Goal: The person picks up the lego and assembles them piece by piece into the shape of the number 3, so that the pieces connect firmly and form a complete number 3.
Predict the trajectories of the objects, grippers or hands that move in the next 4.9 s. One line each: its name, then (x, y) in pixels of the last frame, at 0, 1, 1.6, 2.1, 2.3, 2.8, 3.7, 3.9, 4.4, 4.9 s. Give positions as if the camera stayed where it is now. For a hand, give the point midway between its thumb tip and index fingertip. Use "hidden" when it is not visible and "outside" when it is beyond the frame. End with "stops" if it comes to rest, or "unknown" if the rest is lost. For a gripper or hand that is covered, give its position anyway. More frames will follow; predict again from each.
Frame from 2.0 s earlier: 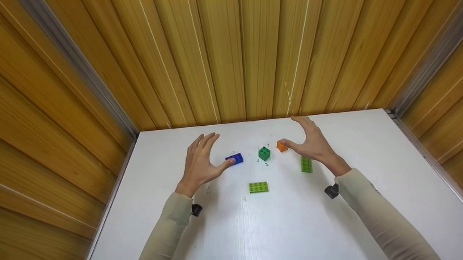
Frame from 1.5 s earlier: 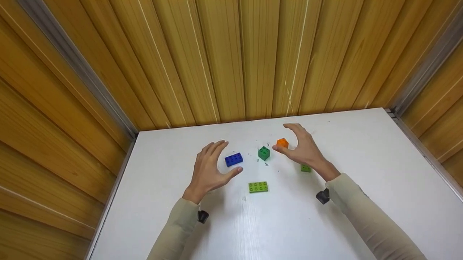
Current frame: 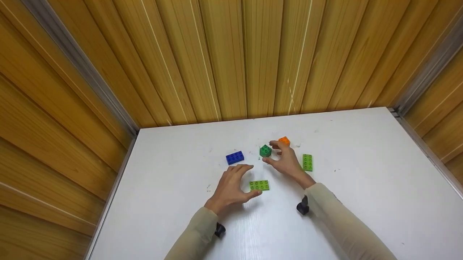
dark green square lego brick: (265, 151) (266, 151) (265, 151) (267, 149) (267, 149) (270, 150) (270, 153) (269, 153) (266, 157) (265, 161)
right hand: (270, 153) (268, 153) (269, 153) (270, 152) (271, 152) (274, 152) (274, 155) (273, 155) (270, 159) (268, 163)

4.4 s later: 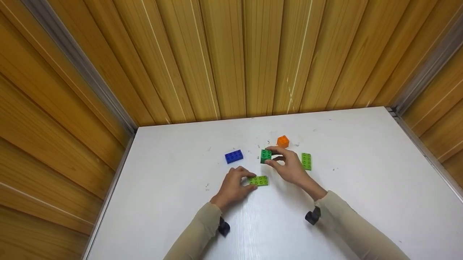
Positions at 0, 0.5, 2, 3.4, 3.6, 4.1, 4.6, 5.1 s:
dark green square lego brick: (265, 156) (265, 160) (264, 168) (263, 175) stops
right hand: (269, 158) (268, 162) (266, 171) (266, 178) stops

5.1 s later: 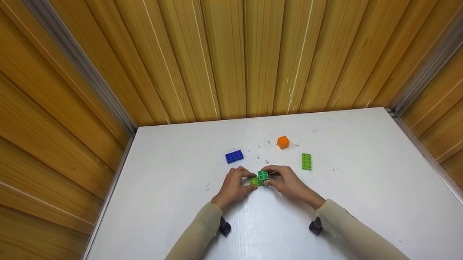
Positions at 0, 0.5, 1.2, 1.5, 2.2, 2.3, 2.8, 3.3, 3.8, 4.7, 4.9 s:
left hand: (260, 184) (260, 183) (261, 184) (260, 184) (255, 180) (255, 179) (250, 168) (247, 160) (243, 157) stops

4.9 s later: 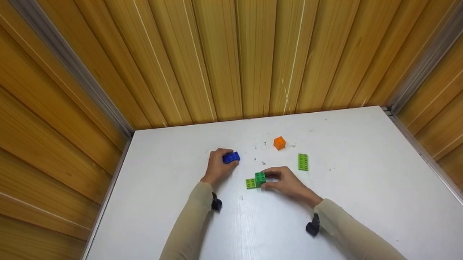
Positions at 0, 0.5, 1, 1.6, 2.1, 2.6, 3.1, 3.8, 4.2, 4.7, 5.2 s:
blue rectangular lego brick: (231, 157) (231, 158) (231, 157) (231, 158) (233, 159) (235, 160) (237, 162) (241, 165) (243, 167) (245, 167) (248, 168)
left hand: (239, 158) (239, 159) (238, 160) (239, 160) (242, 161) (245, 161) (246, 163) (250, 167) (251, 168) (254, 169) (258, 169)

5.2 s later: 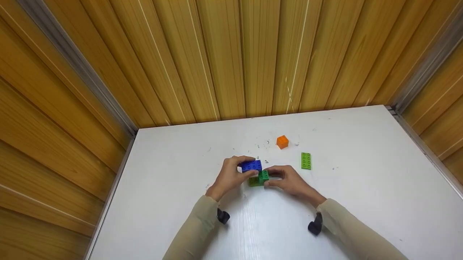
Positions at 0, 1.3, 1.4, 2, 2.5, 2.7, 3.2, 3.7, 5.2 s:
blue rectangular lego brick: (251, 166) (257, 172) stops
left hand: (261, 168) (266, 173) (267, 174) stops

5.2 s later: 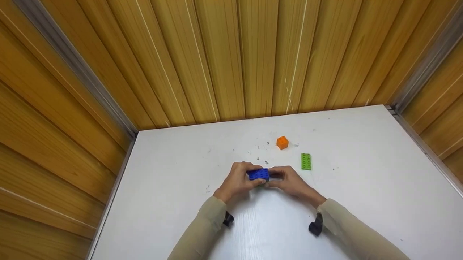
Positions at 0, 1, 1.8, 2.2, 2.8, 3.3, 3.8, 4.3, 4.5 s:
right hand: (266, 182) (267, 182) (269, 179) (273, 175) (279, 165) (286, 155) (290, 145) stops

